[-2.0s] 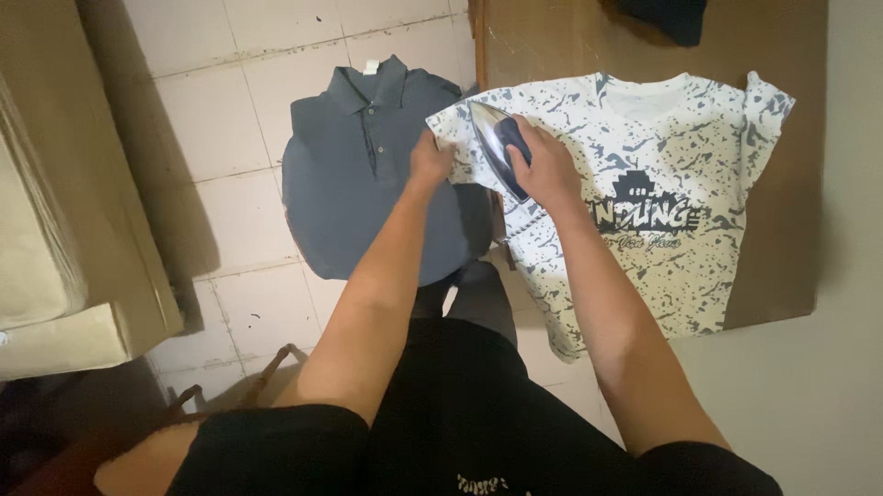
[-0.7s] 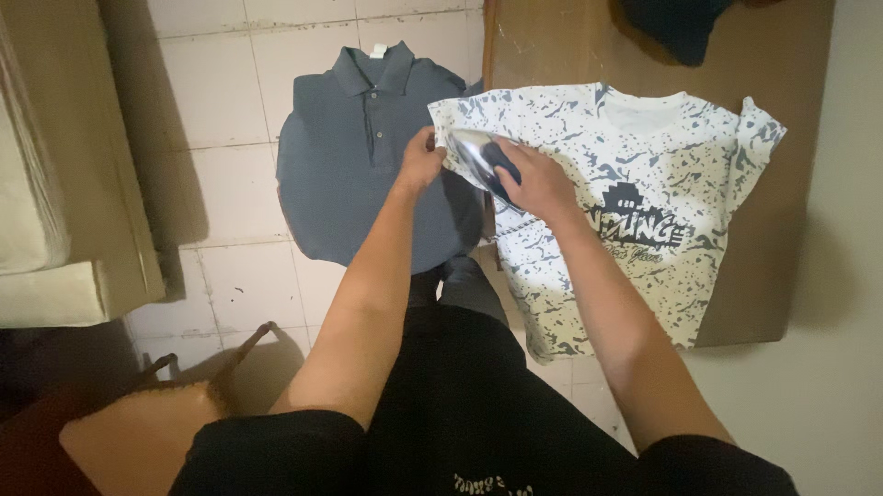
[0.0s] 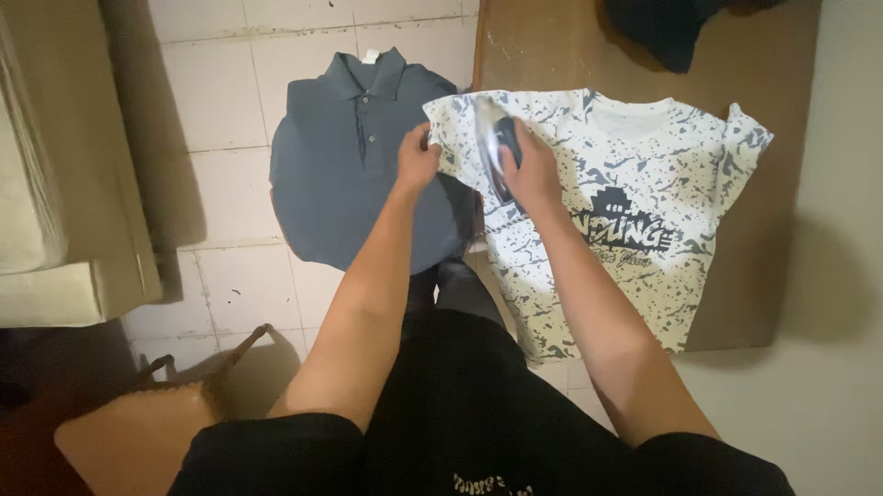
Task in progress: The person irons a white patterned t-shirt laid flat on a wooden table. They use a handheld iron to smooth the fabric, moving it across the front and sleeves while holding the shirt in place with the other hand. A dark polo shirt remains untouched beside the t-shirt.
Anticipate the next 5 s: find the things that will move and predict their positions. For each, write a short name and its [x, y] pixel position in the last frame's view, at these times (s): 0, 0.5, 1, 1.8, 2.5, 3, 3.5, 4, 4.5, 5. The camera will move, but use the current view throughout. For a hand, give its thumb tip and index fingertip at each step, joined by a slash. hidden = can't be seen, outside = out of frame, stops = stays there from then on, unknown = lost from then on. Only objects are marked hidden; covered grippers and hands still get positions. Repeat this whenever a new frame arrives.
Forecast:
silver and dark blue clothes iron: [498, 149] [547, 145] [582, 145] [596, 157] [569, 236] [511, 282] [567, 289] [603, 279] [624, 255] [628, 254]
left hand: [436, 145]/[431, 124] [478, 155]/[471, 117] [496, 180]/[503, 143] [495, 184]/[499, 145] [486, 224]/[491, 191] [473, 237]/[484, 206] [489, 235]/[495, 196] [503, 244]/[500, 209] [527, 254]/[526, 206] [534, 266]/[537, 218]
right hand: [505, 148]/[515, 116] [548, 147]/[568, 121] [569, 140]/[596, 116] [578, 159]/[605, 134] [567, 219]/[590, 199] [525, 260]/[546, 238] [556, 260]/[578, 236] [576, 257]/[606, 232] [599, 243]/[627, 217] [608, 247]/[635, 223]

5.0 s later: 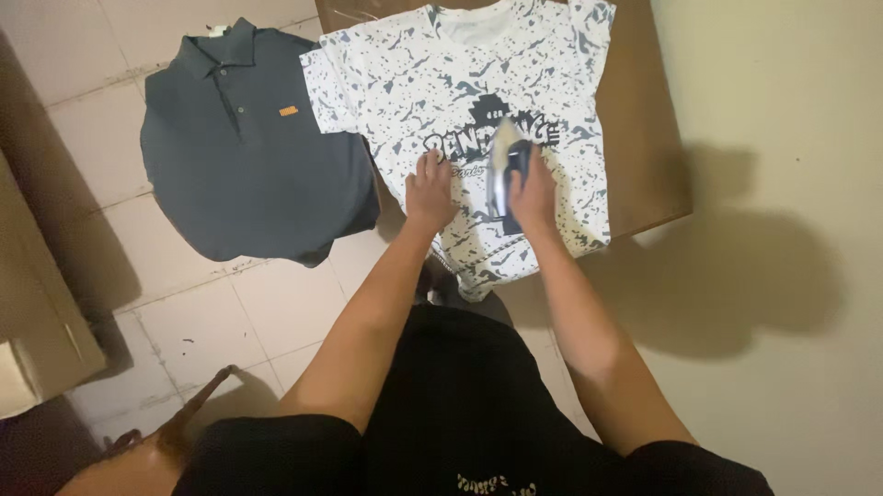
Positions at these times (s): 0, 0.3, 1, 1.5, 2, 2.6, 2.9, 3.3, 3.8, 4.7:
silver and dark blue clothes iron: [509, 171] [493, 171] [543, 149] [536, 145] [491, 99] [440, 143] [461, 166] stops
white patterned t-shirt: [488, 141] [488, 141] [488, 141] [488, 141] [488, 141] [488, 141] [488, 141] [488, 141] [449, 159] [425, 166]
left hand: [455, 210]/[444, 162] [455, 201]/[445, 154] [444, 186]/[440, 153] [478, 161]/[459, 151] [487, 146]/[478, 137] [479, 178]/[471, 182] [504, 193]/[497, 191] [528, 175]/[518, 156] [536, 164]/[530, 134] [529, 157]/[521, 133]
right hand: [516, 172]/[534, 142] [501, 175]/[517, 142] [528, 153]/[553, 123] [514, 159]/[538, 143] [497, 116]/[488, 125] [479, 173]/[480, 162] [515, 168]/[510, 160] [544, 148]/[545, 134] [541, 128]/[540, 106] [546, 157]/[565, 130]

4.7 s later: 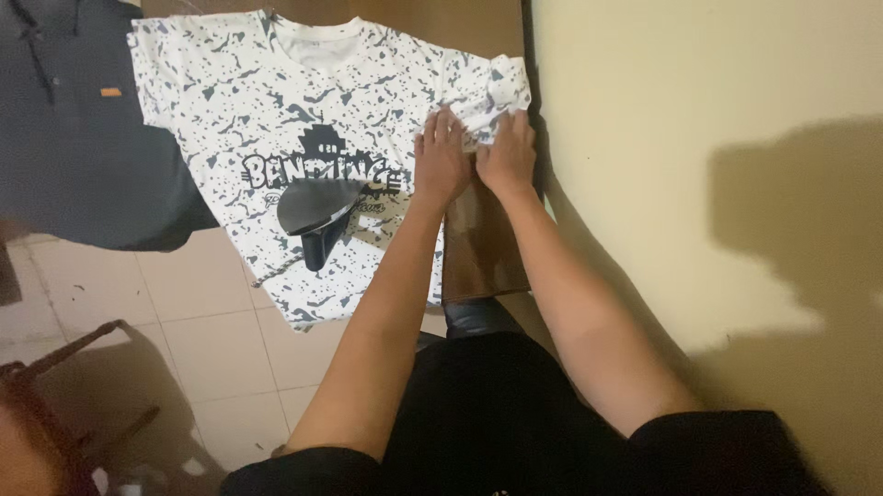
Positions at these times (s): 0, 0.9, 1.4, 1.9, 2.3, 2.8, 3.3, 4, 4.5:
silver and dark blue clothes iron: [320, 218] [320, 218] [320, 218] [320, 218] [265, 186] [341, 224] [320, 246] [313, 273] [319, 254]
left hand: [464, 151]/[455, 123] [463, 173]/[475, 150] [446, 194]/[448, 170] [363, 232]/[365, 206] [348, 245]/[344, 216] [362, 259]/[349, 216] [337, 244]/[328, 201] [334, 231]/[319, 190] [340, 233]/[340, 182]
right hand: [483, 151]/[504, 119] [487, 146]/[501, 101] [464, 178]/[474, 139] [375, 202]/[400, 171] [370, 175]/[381, 161] [399, 191]/[414, 178] [399, 198]/[413, 163] [404, 224]/[427, 197] [411, 210]/[434, 180]

